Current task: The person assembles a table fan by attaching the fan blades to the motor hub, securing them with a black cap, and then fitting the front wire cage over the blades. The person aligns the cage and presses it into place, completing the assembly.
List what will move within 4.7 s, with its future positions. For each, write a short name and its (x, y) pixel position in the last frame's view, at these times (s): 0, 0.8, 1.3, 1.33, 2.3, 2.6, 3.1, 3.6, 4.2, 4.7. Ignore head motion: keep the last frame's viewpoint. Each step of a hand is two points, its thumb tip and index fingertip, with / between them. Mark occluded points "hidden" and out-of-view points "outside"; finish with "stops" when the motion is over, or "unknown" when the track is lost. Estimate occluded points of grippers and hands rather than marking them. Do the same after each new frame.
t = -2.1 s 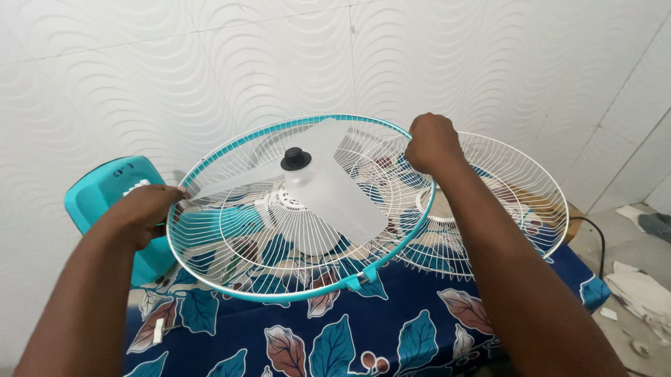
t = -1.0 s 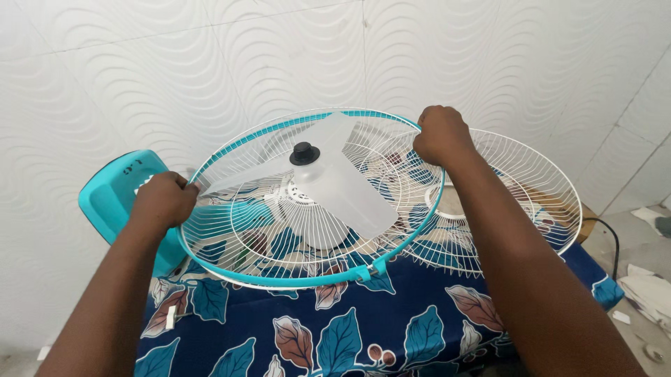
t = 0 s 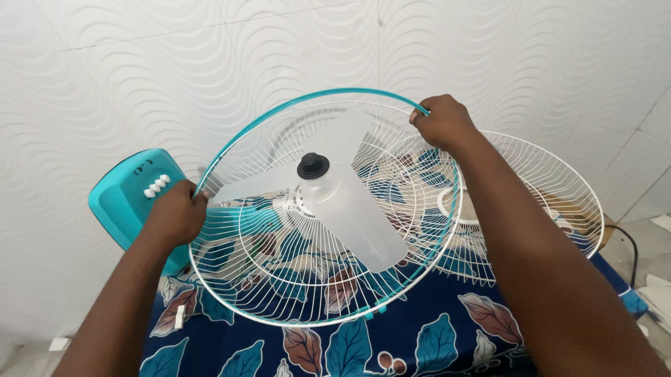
teal plastic rim ring: (326, 207) (327, 214) (327, 214) (326, 214) (326, 215) (327, 214) (323, 209) (322, 211) (307, 245) (310, 259)
green-handled screwdriver: hidden hidden hidden hidden hidden hidden hidden hidden (212, 265) (191, 287)
left hand: (207, 193)/(198, 197) (204, 189)/(200, 205) (204, 190)/(200, 206) (204, 190)/(200, 206) (205, 191)/(200, 212) (204, 188)/(203, 208) (194, 189)/(211, 208) (191, 250)/(188, 250) (229, 276)/(223, 277) (165, 319)/(154, 324)
right hand: (414, 118)/(419, 120) (415, 117)/(415, 137) (414, 117)/(415, 139) (414, 117)/(415, 140) (412, 121)/(420, 137) (414, 121)/(423, 133) (424, 121)/(423, 144) (446, 135)/(432, 147) (449, 188)/(440, 187) (406, 260)/(404, 261)

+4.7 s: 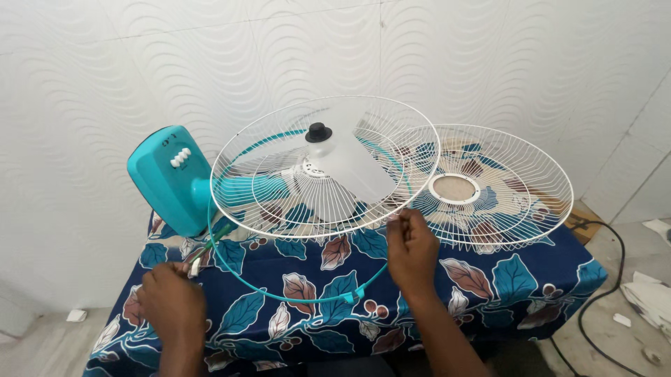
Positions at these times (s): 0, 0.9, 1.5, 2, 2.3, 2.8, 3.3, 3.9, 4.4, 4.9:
teal plastic rim ring: (310, 216) (281, 218) (283, 205) (283, 207) (285, 207) (283, 207) stops
green-handled screwdriver: (208, 244) (275, 282) (344, 269) (337, 273) (333, 270) (331, 272) (318, 267) stops
left hand: (184, 268)/(175, 272) (229, 288)/(229, 289) (302, 278)/(300, 269) (295, 283)/(298, 271) (299, 284)/(298, 272) (296, 286)/(280, 263) (274, 268)/(269, 265) (272, 267)/(272, 263) (278, 272)/(275, 265) (276, 270)/(276, 268)
right hand: (391, 218)/(391, 221) (315, 289)/(310, 258) (341, 276)/(341, 268) (336, 281)/(333, 270) (333, 274)/(334, 268) (328, 275)/(327, 269) (316, 275)/(322, 263) (318, 266)/(322, 263) stops

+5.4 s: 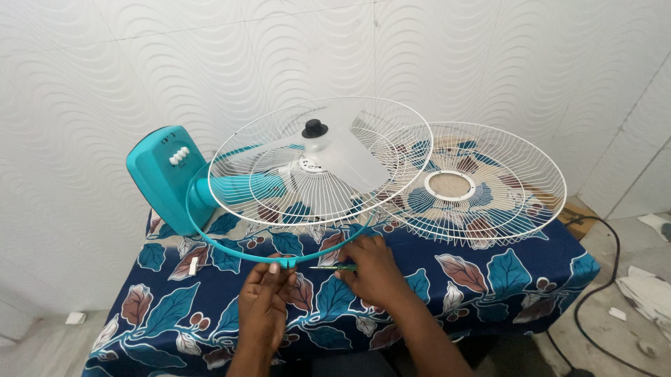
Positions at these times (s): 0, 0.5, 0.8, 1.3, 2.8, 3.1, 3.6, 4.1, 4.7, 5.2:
teal plastic rim ring: (281, 203) (284, 206) (264, 203) (285, 205) (320, 162) (321, 158) (320, 171) (323, 180) (325, 190) (322, 186)
left hand: (276, 266)/(279, 263) (253, 262)/(264, 257) (224, 238)/(226, 235) (223, 241)/(223, 236) (216, 173)/(217, 188) (217, 170)/(214, 177) (225, 156)/(221, 170) (233, 150)/(222, 161) (229, 142)/(221, 163) (229, 133)/(225, 158)
right hand: (337, 277)/(341, 260) (351, 248)/(360, 224) (361, 225)/(361, 220) (382, 206)/(385, 192) (423, 141)/(429, 137) (424, 142)/(432, 135) (424, 165)/(438, 142) (426, 152)/(438, 139) (408, 119)/(413, 119) (411, 124)/(416, 111)

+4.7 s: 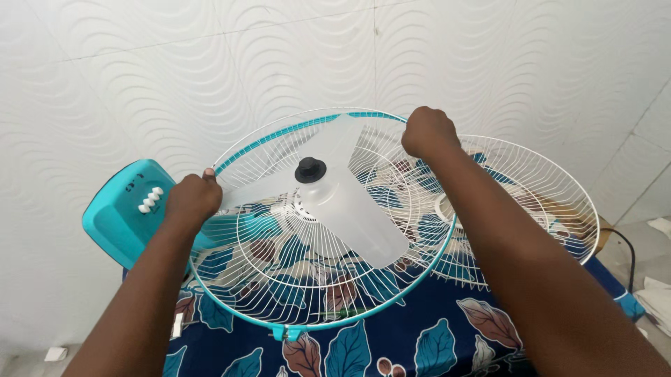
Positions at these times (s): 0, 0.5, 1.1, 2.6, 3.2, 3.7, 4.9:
left hand: (209, 169)/(201, 192) (208, 158)/(205, 184) (232, 123)/(235, 157) (242, 126)/(232, 133) (248, 117)/(242, 135) (253, 134)/(236, 137) (280, 96)/(278, 98)
right hand: (414, 137)/(420, 136) (419, 144)/(424, 128) (419, 140)/(423, 127) (407, 139)/(424, 119) (406, 144)/(421, 126) (366, 98)/(392, 102) (370, 106)/(375, 93)

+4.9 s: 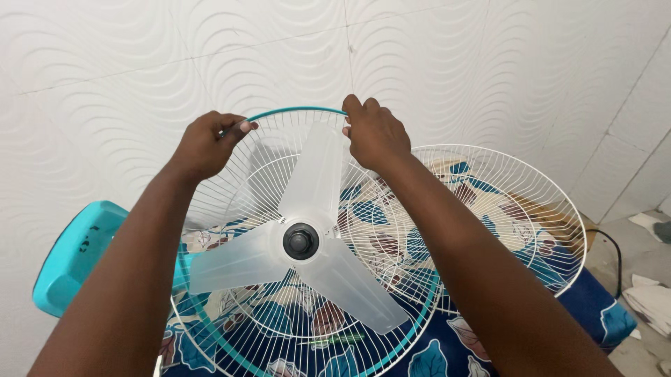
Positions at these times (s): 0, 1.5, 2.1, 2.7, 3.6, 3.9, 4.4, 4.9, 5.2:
teal plastic rim ring: (308, 249) (312, 255) (310, 259) (319, 278) (302, 245) (304, 245) (310, 257) (312, 266) (309, 263)
left hand: (250, 127)/(249, 129) (172, 271)/(159, 247) (171, 300)/(168, 286) (189, 321)/(192, 320) (160, 291)/(163, 290) (155, 285)/(148, 274) (163, 306)/(163, 295) (171, 321)/(167, 309) (186, 347)/(149, 330)
right hand: (348, 130)/(352, 117) (411, 178)/(412, 141) (420, 197)/(425, 152) (421, 199)/(429, 157) (424, 172)/(427, 167) (424, 171)/(421, 152) (425, 178)/(423, 163) (430, 195)/(430, 172) (443, 232)/(448, 199)

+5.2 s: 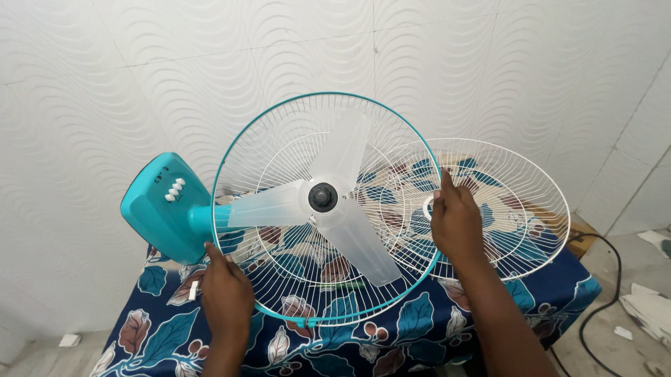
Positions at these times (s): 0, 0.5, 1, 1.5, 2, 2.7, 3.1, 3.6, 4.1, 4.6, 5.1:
teal plastic rim ring: (328, 207) (328, 208) (331, 208) (330, 207) (329, 207) (325, 181) (322, 182) (326, 184) (327, 185) (330, 184) (331, 199)
teal table fan with blades and rear cage: (310, 205) (310, 205) (310, 205) (310, 205) (310, 205) (305, 188) (301, 189) (305, 190) stops
left hand: (230, 258)/(205, 242) (253, 287)/(218, 270) (295, 304)/(262, 283) (321, 330)/(290, 291) (314, 327)/(302, 306) (276, 273)/(288, 258) (280, 278)/(285, 256) (281, 277)/(284, 256) (252, 245)/(253, 240) (236, 225)/(212, 205) (236, 242)/(226, 219)
right hand: (437, 195)/(444, 170) (432, 243)/(452, 211) (428, 266)/(448, 232) (399, 288)/(405, 269) (378, 326)/(371, 307) (364, 266)/(355, 258) (365, 264)/(348, 258) (366, 268)/(354, 260) (366, 278)/(367, 262) (369, 275)/(374, 255) (411, 215)/(412, 186)

